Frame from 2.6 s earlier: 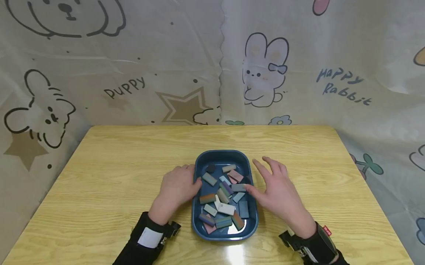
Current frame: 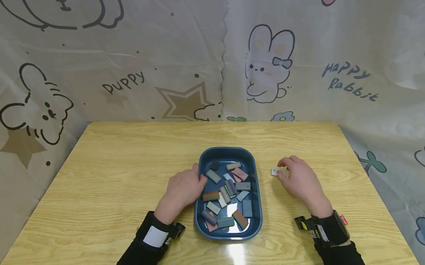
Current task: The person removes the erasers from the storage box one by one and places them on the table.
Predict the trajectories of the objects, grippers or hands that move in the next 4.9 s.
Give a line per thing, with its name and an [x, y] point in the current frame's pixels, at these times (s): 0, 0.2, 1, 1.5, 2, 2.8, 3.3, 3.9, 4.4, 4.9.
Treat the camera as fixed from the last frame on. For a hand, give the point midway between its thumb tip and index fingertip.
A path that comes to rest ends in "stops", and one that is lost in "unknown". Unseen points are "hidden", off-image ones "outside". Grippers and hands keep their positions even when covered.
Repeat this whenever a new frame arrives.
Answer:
orange and green eraser: [240, 219] [240, 219] [264, 192] [280, 174] [291, 173] [293, 177] stops
teal and green eraser: [226, 222] [226, 222] [226, 222] [226, 222] [226, 222] [225, 224] [241, 199] [293, 193] stops
right hand: [271, 168] [251, 178] [229, 210] [268, 174] [282, 172] [217, 224] [234, 197] [282, 189] [250, 187] [226, 189]

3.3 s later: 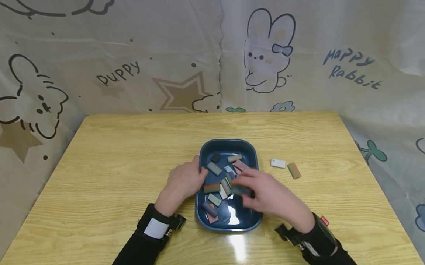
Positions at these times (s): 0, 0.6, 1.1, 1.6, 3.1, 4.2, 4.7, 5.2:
teal and green eraser: [240, 191] [292, 185] stops
purple and green eraser: [230, 177] [230, 177] [230, 177] [229, 182] [263, 166] hidden [264, 165] [264, 165]
gray and beige eraser: [226, 186] [226, 186] [226, 186] [226, 186] [226, 186] [254, 168] [266, 182] [265, 182]
right hand: [233, 189] [281, 180] [249, 180] [225, 181] [253, 158] [246, 169] [256, 182] [248, 172]

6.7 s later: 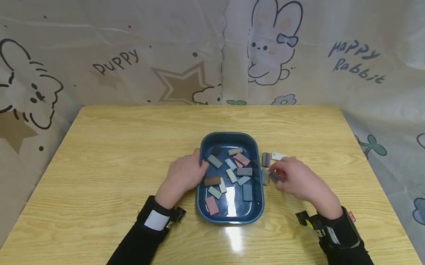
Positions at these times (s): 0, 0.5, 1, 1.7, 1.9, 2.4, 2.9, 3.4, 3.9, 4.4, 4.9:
purple and blue eraser: [274, 177] [278, 191] stops
wide pink eraser: [212, 205] [212, 205] [212, 205] [213, 209] [214, 203] [277, 167] [276, 174] stops
brown and green eraser: [212, 181] [212, 181] [212, 181] [212, 181] [212, 181] [212, 181] [212, 181] [212, 181] [217, 186] [281, 164] [307, 179]
right hand: [268, 177] [270, 181] [230, 187] [207, 205] [209, 200] [268, 165] [264, 159] [219, 184] [213, 187] [269, 165] [297, 169]

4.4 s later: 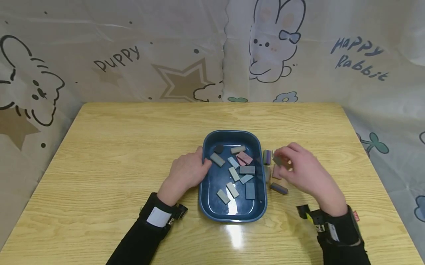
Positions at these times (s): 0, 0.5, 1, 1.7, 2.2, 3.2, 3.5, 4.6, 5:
brown and green eraser: [282, 162] [308, 177] stops
off-white eraser: [232, 190] [232, 190] [232, 190] [236, 187] [296, 193] hidden hidden [304, 195] [304, 195]
dusty pink eraser: [244, 158] [244, 158] [244, 158] [244, 158] [244, 158] [244, 158] [244, 158] [193, 153] [174, 151]
left hand: [202, 159] [202, 158] [202, 158] [202, 158] [201, 159] [216, 150] [233, 156] [216, 149] [170, 154]
right hand: [270, 163] [299, 167] [248, 174] [233, 186] [286, 191] [257, 159] [253, 154] stops

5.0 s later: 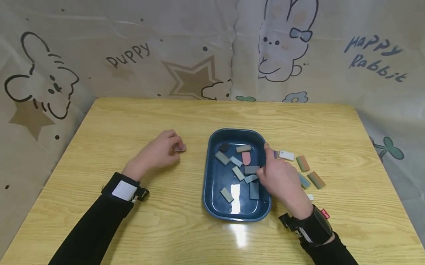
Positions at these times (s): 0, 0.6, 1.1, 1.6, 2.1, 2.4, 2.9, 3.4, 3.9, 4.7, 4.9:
gray-green eraser: [222, 158] [222, 158] [196, 151] [170, 146] [166, 151] [163, 155] [158, 161] stops
khaki eraser: [244, 149] [244, 149] [244, 149] [244, 149] [244, 149] [244, 149] [228, 147] [212, 146] [198, 145] hidden hidden
left hand: [177, 151] [220, 155] [227, 156] [173, 146] [171, 148] [218, 141] [243, 155] [229, 141] [197, 142] [227, 147] [227, 149]

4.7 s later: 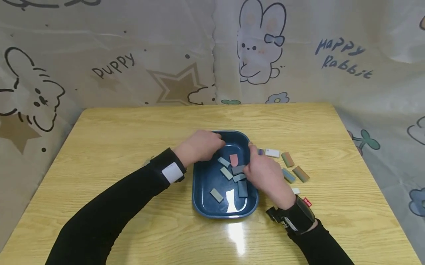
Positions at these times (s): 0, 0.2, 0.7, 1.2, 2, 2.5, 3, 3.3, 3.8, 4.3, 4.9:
small black eraser: [209, 146] [209, 145] [207, 142] [193, 154] hidden hidden [195, 157] stops
light blue eraser: [224, 161] [224, 161] [224, 161] [224, 161] [232, 163] [230, 154] [187, 164] [187, 168] stops
pale green eraser: [226, 173] [226, 173] [226, 173] [226, 173] [226, 173] [226, 173] [226, 173] [226, 173] [226, 173] [234, 171] [169, 169]
left hand: [214, 148] [215, 150] [207, 147] [193, 152] [230, 162] [225, 154] [186, 164] [187, 162] [228, 165] [228, 166] [168, 167]

